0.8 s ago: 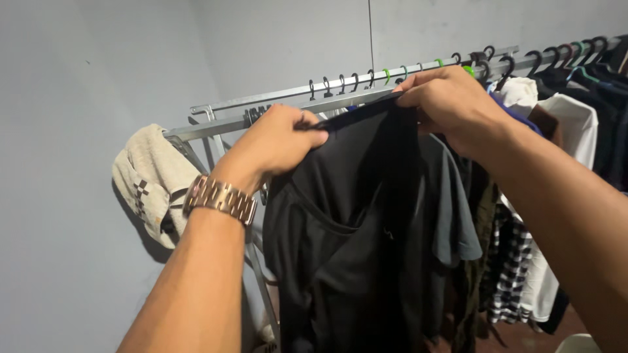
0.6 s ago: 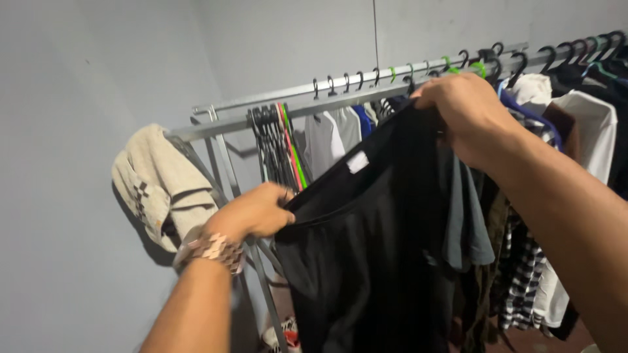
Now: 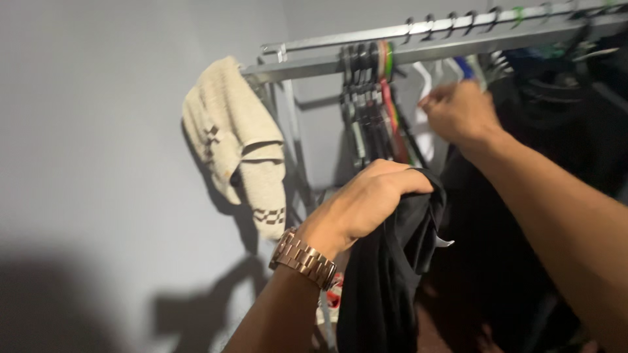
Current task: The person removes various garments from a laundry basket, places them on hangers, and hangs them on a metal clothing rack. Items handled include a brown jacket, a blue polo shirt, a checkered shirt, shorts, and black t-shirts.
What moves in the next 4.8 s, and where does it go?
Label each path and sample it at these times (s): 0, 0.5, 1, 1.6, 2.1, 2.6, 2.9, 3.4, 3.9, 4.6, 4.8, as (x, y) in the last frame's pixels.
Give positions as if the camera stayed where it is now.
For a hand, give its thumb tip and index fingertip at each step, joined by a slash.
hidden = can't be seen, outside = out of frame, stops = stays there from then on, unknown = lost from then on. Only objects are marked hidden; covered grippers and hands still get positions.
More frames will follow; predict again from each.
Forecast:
black long-sleeve shirt with small white logo: (385, 270) (346, 267) (354, 262) (361, 263) (428, 309) (529, 335) (535, 327) (549, 297) (617, 295) (511, 216) (504, 336)
black plastic hanger: hidden (340, 107) (331, 102) (579, 120) outside outside outside outside outside (542, 81) (536, 88)
left hand: (417, 181)/(426, 201) (342, 167)/(341, 186) (327, 160)/(319, 181) (428, 116)/(433, 132) (440, 169)/(425, 177) (599, 201)/(540, 227) outside/(603, 269) outside (615, 121)/(573, 96) (527, 142)/(525, 126) (529, 167)/(524, 152)
right hand: (419, 104)/(419, 107) (329, 132)/(350, 113) (343, 103)/(352, 102) (504, 186)/(509, 175) outside outside outside outside outside (586, 124)/(603, 113) (569, 149)/(588, 119)

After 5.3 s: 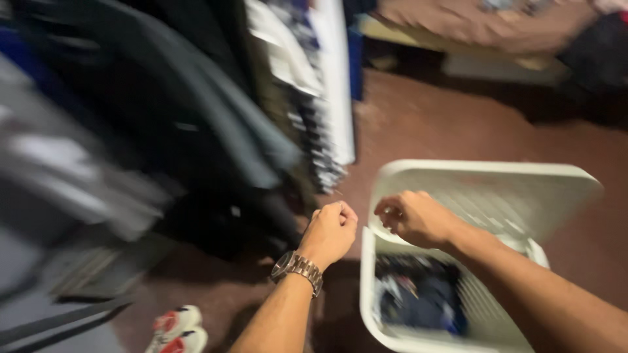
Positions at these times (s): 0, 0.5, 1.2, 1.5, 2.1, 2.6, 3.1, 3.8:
black long-sleeve shirt with small white logo: (287, 233) (287, 233) (287, 233) (278, 225) (285, 227) (291, 280) (372, 313) (243, 114)
black plastic hanger: hidden hidden hidden (271, 232) (274, 228) (242, 275) (145, 33) outside
left hand: (351, 216)/(351, 220) (385, 300)/(388, 303) (293, 263)/(293, 262) (288, 240)/(286, 233) (288, 221)/(278, 221) (305, 251)/(294, 240) (153, 294)/(90, 307) outside
right hand: (392, 224)/(377, 214) (455, 294)/(445, 289) (311, 253)/(310, 250) (318, 242)/(320, 239) (313, 245)/(314, 241) (306, 257)/(302, 246) (330, 50)/(335, 27) outside

